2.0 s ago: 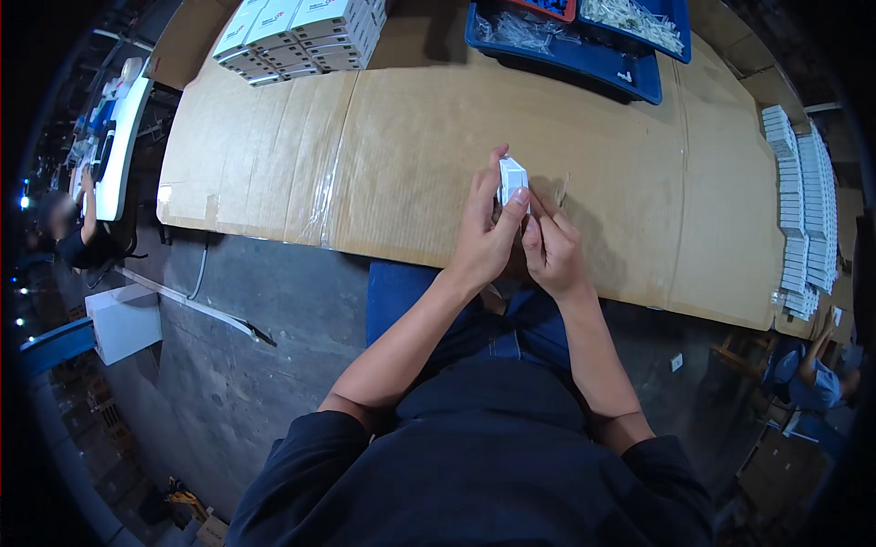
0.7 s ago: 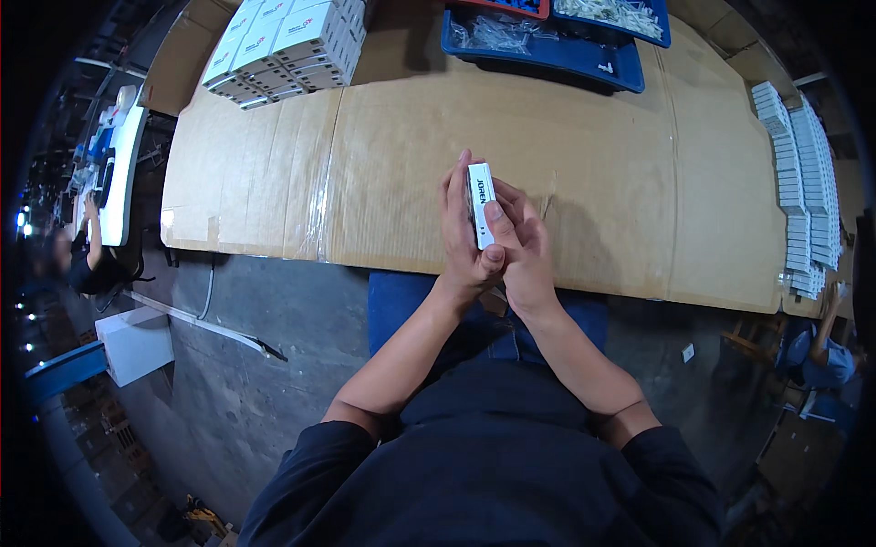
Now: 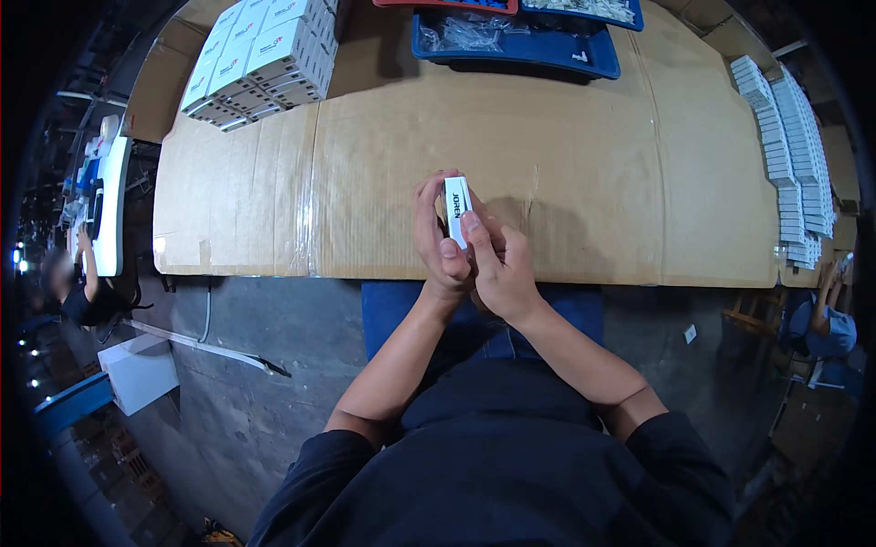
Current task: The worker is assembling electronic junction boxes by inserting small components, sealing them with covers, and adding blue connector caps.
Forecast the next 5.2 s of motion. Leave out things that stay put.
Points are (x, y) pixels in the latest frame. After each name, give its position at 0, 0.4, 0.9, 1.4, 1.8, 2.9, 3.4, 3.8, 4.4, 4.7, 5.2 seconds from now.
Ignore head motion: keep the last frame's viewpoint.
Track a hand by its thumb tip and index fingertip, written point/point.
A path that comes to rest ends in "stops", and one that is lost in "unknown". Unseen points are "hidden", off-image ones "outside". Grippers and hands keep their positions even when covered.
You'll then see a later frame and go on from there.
white junction box base: (456, 211) (457, 216) (440, 191) (486, 208) (490, 208) (476, 189) (472, 196) (468, 197) (500, 205) (503, 200) (493, 195)
white square junction box cover: (468, 201) (469, 204) (459, 191) (504, 212) (507, 212) (488, 189) (484, 195) (480, 196) (518, 198) (517, 197) (508, 199)
left hand: (450, 244)/(444, 173) (451, 249)/(445, 178) (436, 207)/(435, 155) (472, 191)/(516, 194) (480, 196)/(521, 203) (475, 185)/(497, 184) (471, 192)/(496, 197) (466, 196)/(491, 197) (510, 247)/(471, 154) (514, 221)/(479, 158) (501, 212)/(476, 160)
right hand: (465, 222)/(458, 191) (476, 219)/(455, 211) (477, 239)/(473, 186) (488, 258)/(495, 176) (505, 255)/(503, 180) (507, 221)/(502, 188) (504, 224)/(499, 193) (502, 224)/(495, 192) (531, 198)/(507, 184) (513, 214)/(509, 182) (508, 235)/(508, 187)

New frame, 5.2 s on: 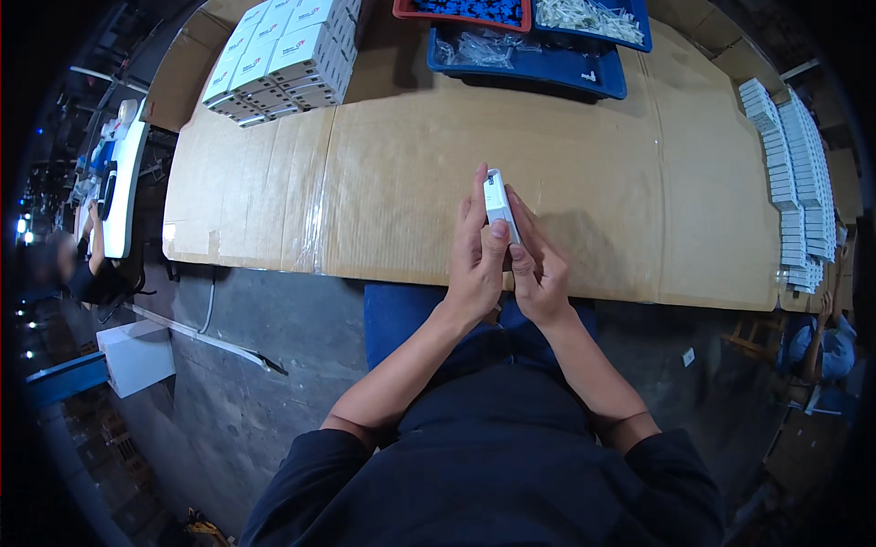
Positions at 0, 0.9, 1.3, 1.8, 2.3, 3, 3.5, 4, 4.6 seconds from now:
white junction box base: (495, 205) (494, 235) (486, 243) (463, 187) stops
white square junction box cover: (509, 209) (526, 222) (547, 223) (549, 189) (544, 185) (538, 203) stops
small clear plastic bag: hidden hidden hidden hidden hidden hidden hidden (525, 52) (513, 177)
left hand: (502, 221)/(482, 172) (492, 230)/(482, 181) (463, 232)/(476, 195) (455, 226)/(440, 179) (497, 242)/(489, 202) (504, 238)/(484, 200) (505, 245)/(486, 202) (497, 241)/(480, 207) (501, 195)/(503, 184)
right hand: (507, 244)/(511, 198) (529, 244)/(518, 207) (566, 213)/(559, 189) (549, 214)/(559, 191) (537, 216)/(534, 193) (532, 229)/(536, 207) (541, 65)/(543, 66) (529, 54)/(542, 59) (548, 184)/(539, 173)

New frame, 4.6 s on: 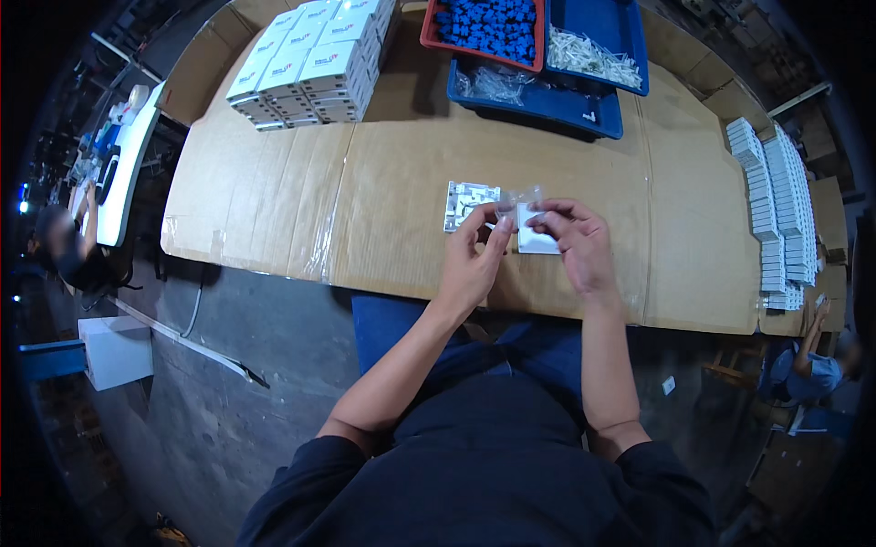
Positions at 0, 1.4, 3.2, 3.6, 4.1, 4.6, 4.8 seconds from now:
small clear plastic bag: (517, 206) (514, 251) (502, 267) stops
small white plastic part: hidden hidden hidden hidden (619, 46) (582, 123) (528, 247)
left hand: (506, 222)/(508, 212) (518, 256)/(517, 249) (490, 237)/(523, 264) stops
right hand: (548, 214)/(540, 204) (543, 231)/(520, 242) (618, 63)/(619, 64) (607, 61)/(609, 58) (611, 44)/(612, 44) (596, 124)/(592, 119) (530, 236)/(532, 230)

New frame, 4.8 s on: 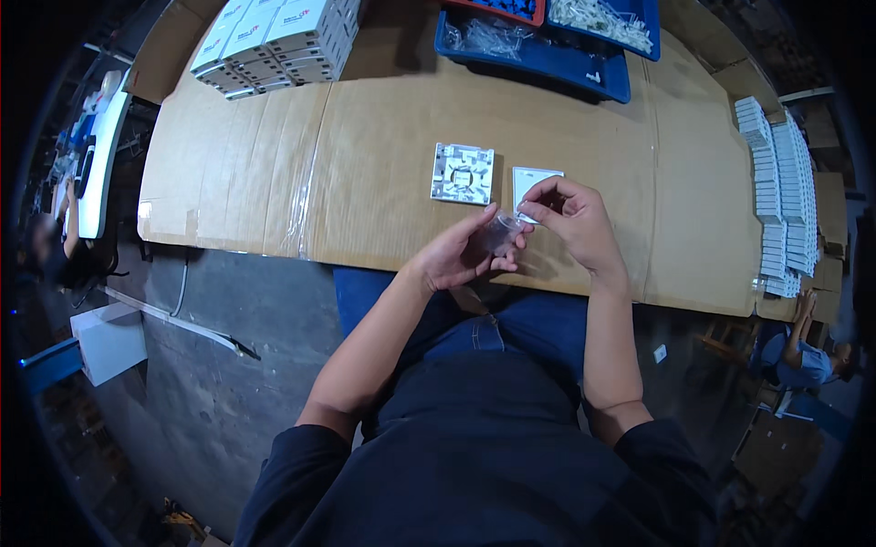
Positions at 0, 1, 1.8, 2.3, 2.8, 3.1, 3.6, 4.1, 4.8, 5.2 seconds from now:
small white plastic part: hidden hidden hidden hidden (652, 43) (628, 59) (523, 213) (505, 220) (501, 219) hidden
right hand: (529, 206)/(531, 199) (495, 223)/(486, 228) (564, 144)/(549, 150) (652, 47)/(655, 42) (653, 46)/(656, 43) (627, 68)/(627, 65) (540, 213)/(534, 206) (512, 221)/(505, 215) (503, 217)/(493, 224) (498, 226)/(489, 224)

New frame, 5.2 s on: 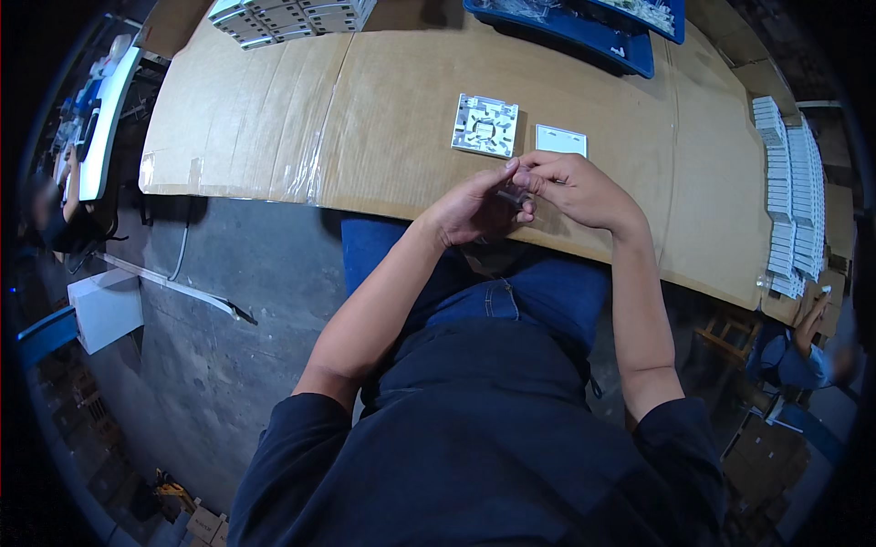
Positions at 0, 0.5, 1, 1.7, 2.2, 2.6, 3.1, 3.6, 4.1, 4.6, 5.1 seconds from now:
small white plastic part: hidden hidden hidden hidden (646, 7) (665, 7) (623, 47) (529, 173) (521, 178) (519, 170) hidden
right hand: (520, 178)/(510, 178) (516, 174)/(505, 180) (541, 146)/(527, 154) (654, 13)/(652, 9) (646, 14)/(650, 12) (659, 5)/(665, 5) (638, 55)/(641, 50) (545, 175)/(541, 166) (531, 181)/(525, 176) (521, 188)/(516, 189) (531, 193)/(519, 176)

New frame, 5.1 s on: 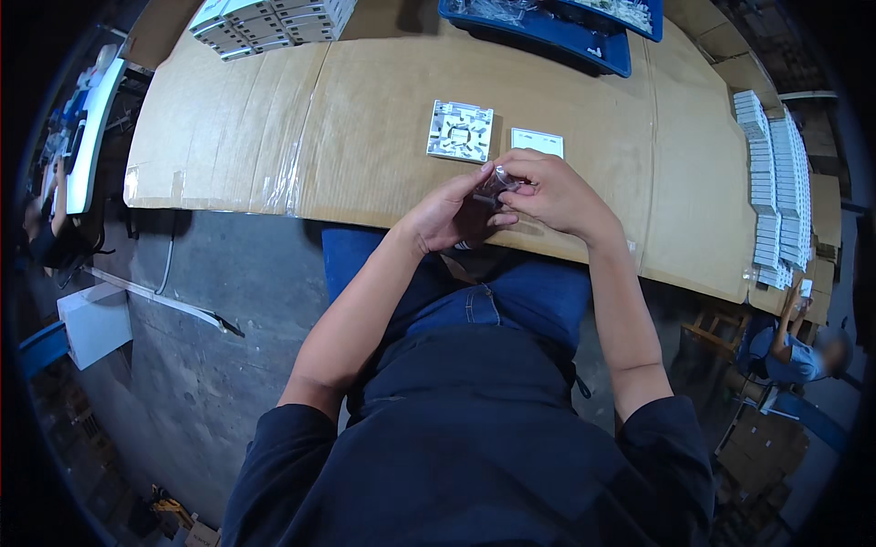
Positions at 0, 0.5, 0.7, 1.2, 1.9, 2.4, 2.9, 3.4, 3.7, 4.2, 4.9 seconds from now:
small white plastic part: hidden hidden hidden hidden hidden hidden hidden outside outside (541, 125) (496, 186)
right hand: (509, 196)/(497, 179) (506, 194)/(500, 182) (502, 189)/(497, 185) (495, 181)/(489, 176) (500, 166)/(492, 171) (596, 12)/(591, 10) outside outside outside (556, 121)/(550, 113) (510, 189)/(501, 184)

